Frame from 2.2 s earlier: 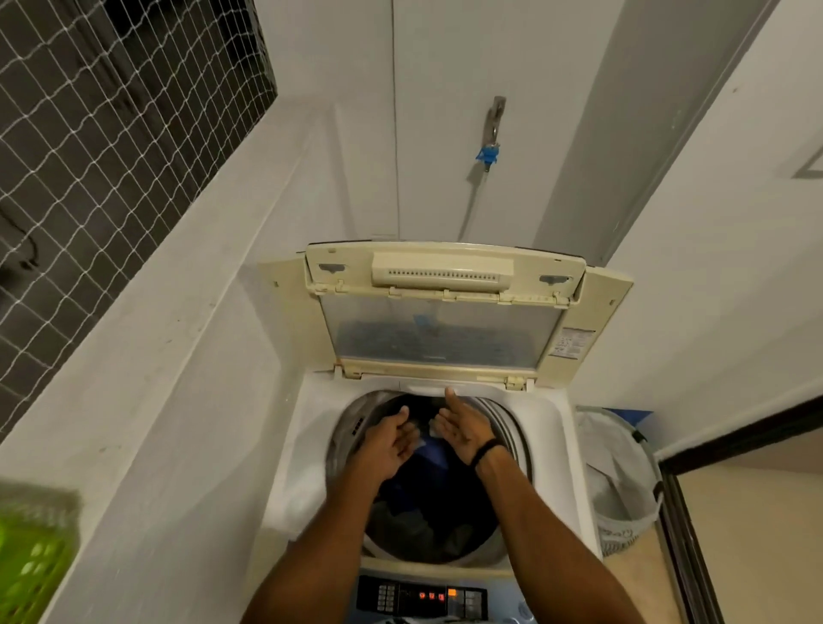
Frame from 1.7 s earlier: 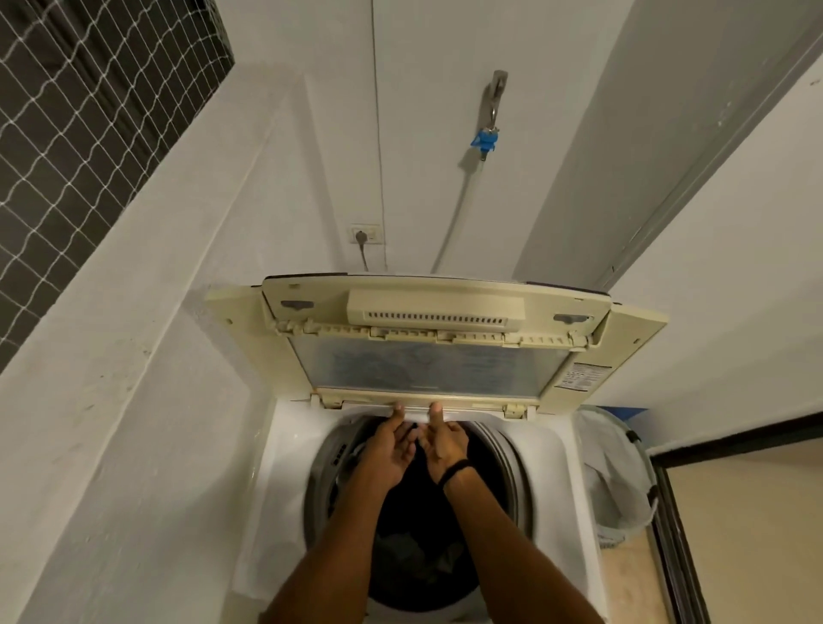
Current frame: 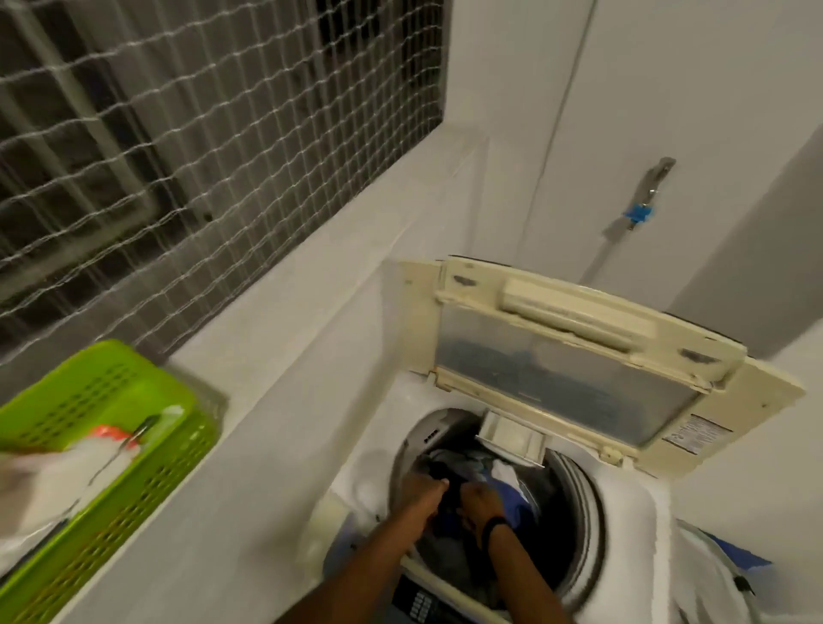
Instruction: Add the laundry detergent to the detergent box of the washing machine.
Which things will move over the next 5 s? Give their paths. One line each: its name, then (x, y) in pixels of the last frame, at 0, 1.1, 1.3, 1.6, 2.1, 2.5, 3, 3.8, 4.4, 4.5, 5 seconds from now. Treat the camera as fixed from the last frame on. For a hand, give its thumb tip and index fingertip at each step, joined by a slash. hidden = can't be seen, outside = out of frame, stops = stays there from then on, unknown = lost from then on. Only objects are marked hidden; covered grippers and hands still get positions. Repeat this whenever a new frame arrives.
metal spoon: (118, 452) (143, 448) (145, 452) (97, 448) (113, 440) (104, 448) (134, 418) (328, 369) (538, 433) (536, 436) (524, 447)
white, orange and blue detergent bag: (58, 489) (34, 499) (43, 498) (51, 497) (59, 495) (63, 491) (80, 484) (125, 442) stops
left hand: (447, 480)/(440, 488) outside outside outside outside outside outside (140, 386)/(137, 371) (461, 421)/(464, 419) (471, 428)/(473, 428) (480, 425)/(486, 434)
right hand: (462, 490)/(460, 494) (123, 433)/(116, 416) (124, 430)/(117, 424) (35, 433)/(39, 445) (71, 409)/(84, 429) (90, 425)/(79, 441) (151, 397)/(128, 408) (381, 376)/(362, 372) (570, 461)/(563, 451) (560, 461)/(555, 450) (535, 477)/(533, 454)

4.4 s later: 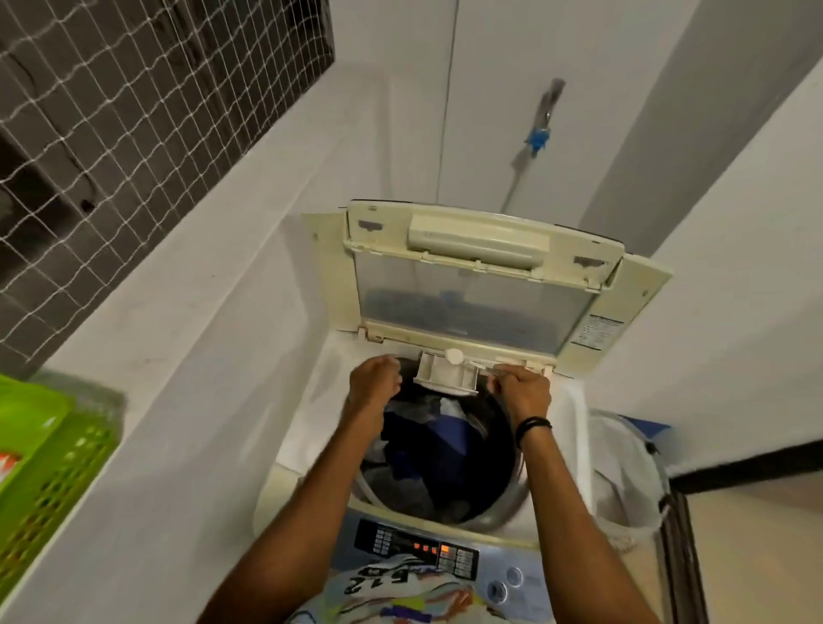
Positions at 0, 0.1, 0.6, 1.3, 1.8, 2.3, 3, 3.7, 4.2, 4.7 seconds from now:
metal spoon: (472, 363) (471, 366) (464, 378) (387, 339) outside outside outside outside (355, 324) (460, 367)
white, orange and blue detergent bag: (6, 464) (6, 464) (6, 464) (6, 464) (6, 464) outside outside outside stops
left hand: (394, 365)/(398, 363) (406, 370)/(410, 370) (416, 366)/(424, 374) (313, 331)/(331, 331) outside outside outside outside (239, 348)/(236, 333) (419, 392)/(413, 365)
right hand: (499, 379)/(493, 372) (491, 382)/(486, 374) (473, 402)/(468, 382) (416, 345)/(416, 347) (72, 362)/(55, 363) outside outside (91, 375)/(70, 386) (407, 330)/(393, 322) (481, 383)/(473, 378)

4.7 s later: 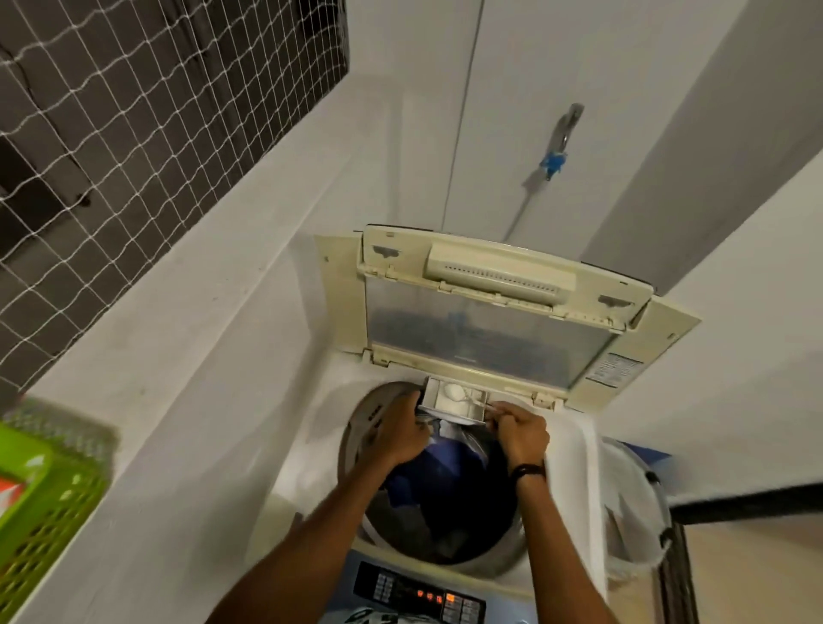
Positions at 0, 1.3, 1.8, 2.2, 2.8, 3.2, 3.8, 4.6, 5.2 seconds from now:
metal spoon: (472, 400) (274, 373) outside outside outside outside (427, 384) (468, 406) (478, 423)
white, orange and blue detergent bag: (8, 494) (8, 494) outside outside outside outside stops
left hand: (429, 426)/(423, 395) (114, 453)/(97, 421) outside outside outside outside (346, 405)/(349, 396) (433, 434)/(430, 408) (432, 434)/(427, 405)
right hand: (494, 419)/(485, 412) (335, 396)/(319, 387) outside outside outside (96, 425)/(73, 435) (465, 386)/(461, 396) (479, 441)/(474, 425) (491, 443)/(488, 434)

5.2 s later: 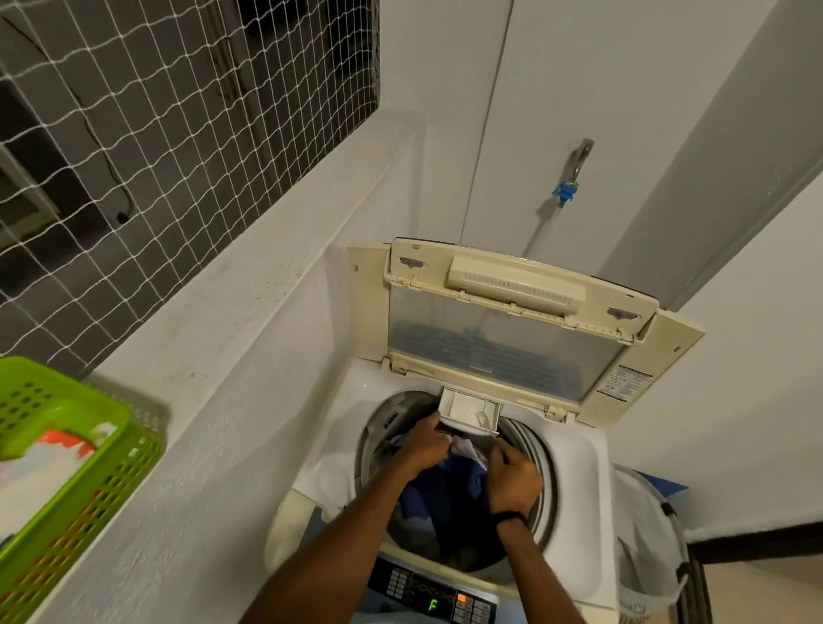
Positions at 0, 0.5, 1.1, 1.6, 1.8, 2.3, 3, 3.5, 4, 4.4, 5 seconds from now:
metal spoon: (490, 428) (314, 365) (19, 470) outside outside (20, 446) (396, 389) (491, 417) (490, 416) (487, 419) (468, 415)
white, orange and blue detergent bag: (36, 476) (36, 476) (23, 495) (24, 501) (14, 502) (31, 482) stops
left hand: (446, 437)/(441, 411) (264, 364)/(248, 327) outside outside outside outside (317, 367)/(322, 348) (425, 415)/(429, 400) (448, 433)/(444, 409) (446, 431)/(444, 410) (401, 401)/(396, 375)
right hand: (502, 448)/(499, 439) (357, 373)/(349, 366) (48, 417)/(53, 411) (6, 449)/(8, 465) (36, 427)/(25, 445) (124, 400)/(98, 409) (440, 408)/(434, 398) (510, 441)/(509, 433) (504, 444)/(500, 421) (500, 444)/(496, 424) (488, 431)/(486, 427)

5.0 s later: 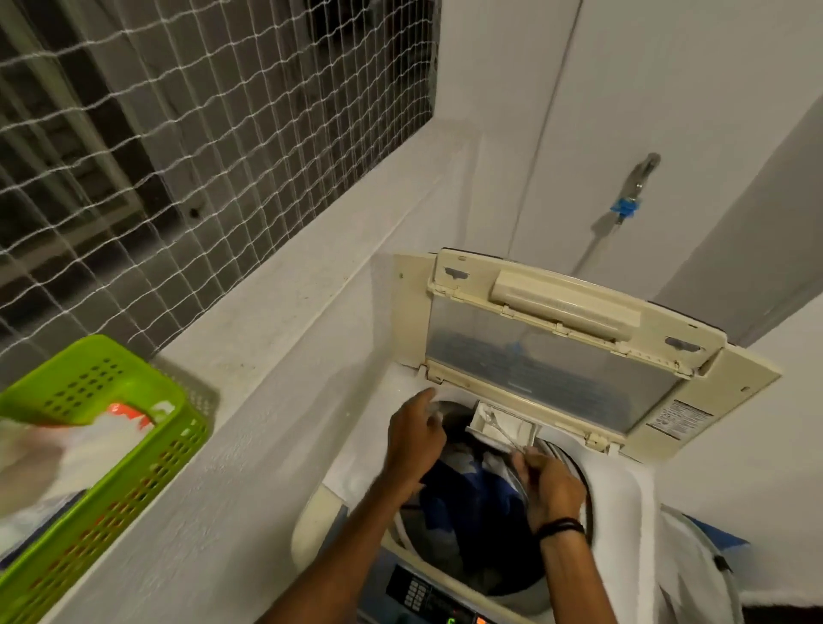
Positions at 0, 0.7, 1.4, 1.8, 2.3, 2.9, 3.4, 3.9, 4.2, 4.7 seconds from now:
metal spoon: (502, 434) (98, 408) (80, 473) (55, 466) (104, 419) (273, 363) (518, 406) (519, 430) (517, 428) (510, 430)
white, orange and blue detergent bag: (62, 466) (62, 466) (79, 457) (87, 459) (101, 447) stops
left hand: (434, 412)/(431, 385) outside (14, 547)/outside (18, 541)/outside outside (160, 383)/(143, 353) (451, 404)/(456, 389) (476, 443)/(475, 422) (474, 444)/(473, 428) (466, 435)/(457, 410)
right hand: (522, 452)/(520, 448) (179, 387)/(151, 387) (74, 440)/(98, 441) (101, 418)/(107, 432) (187, 393)/(164, 395) (346, 368)/(325, 359) (549, 437)/(543, 424) (535, 452)/(528, 439) (528, 459)/(523, 436) (533, 454)/(527, 438)

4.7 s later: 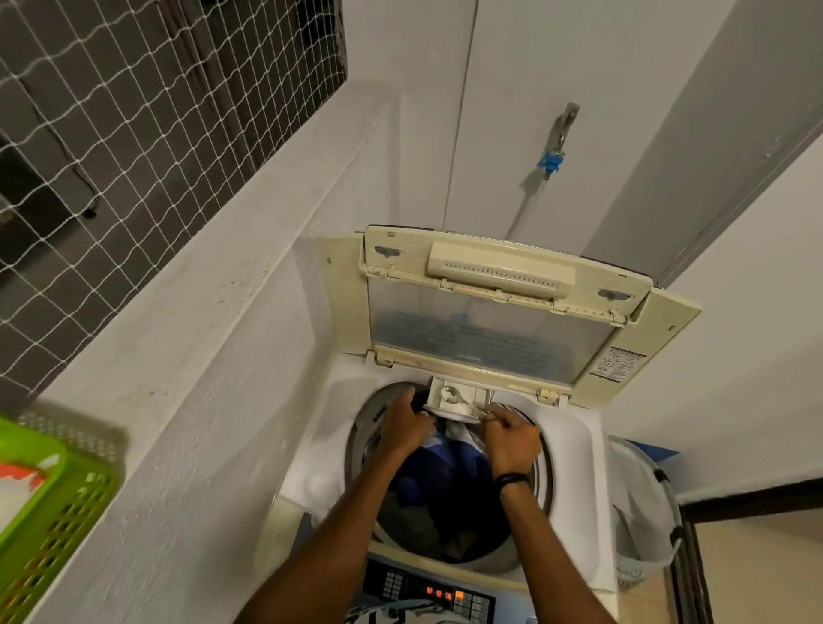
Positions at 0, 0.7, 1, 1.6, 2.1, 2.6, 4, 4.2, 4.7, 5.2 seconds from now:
metal spoon: (465, 403) (237, 392) outside outside outside outside (372, 384) (418, 384) (483, 403) (484, 410)
white, orange and blue detergent bag: (15, 490) (15, 490) (15, 490) outside outside outside outside outside hidden hidden
left hand: (423, 416)/(411, 391) (55, 441)/(29, 405) outside outside outside outside (261, 371)/(265, 355) (343, 368)/(351, 357) (422, 402)/(432, 400) (425, 414)/(427, 413)
right hand: (490, 422)/(483, 408) (299, 394)/(287, 385) (40, 452)/outside outside outside (12, 443)/outside (424, 383)/(410, 374) (467, 390)/(456, 381) (506, 422)/(505, 412) (506, 431)/(499, 407)

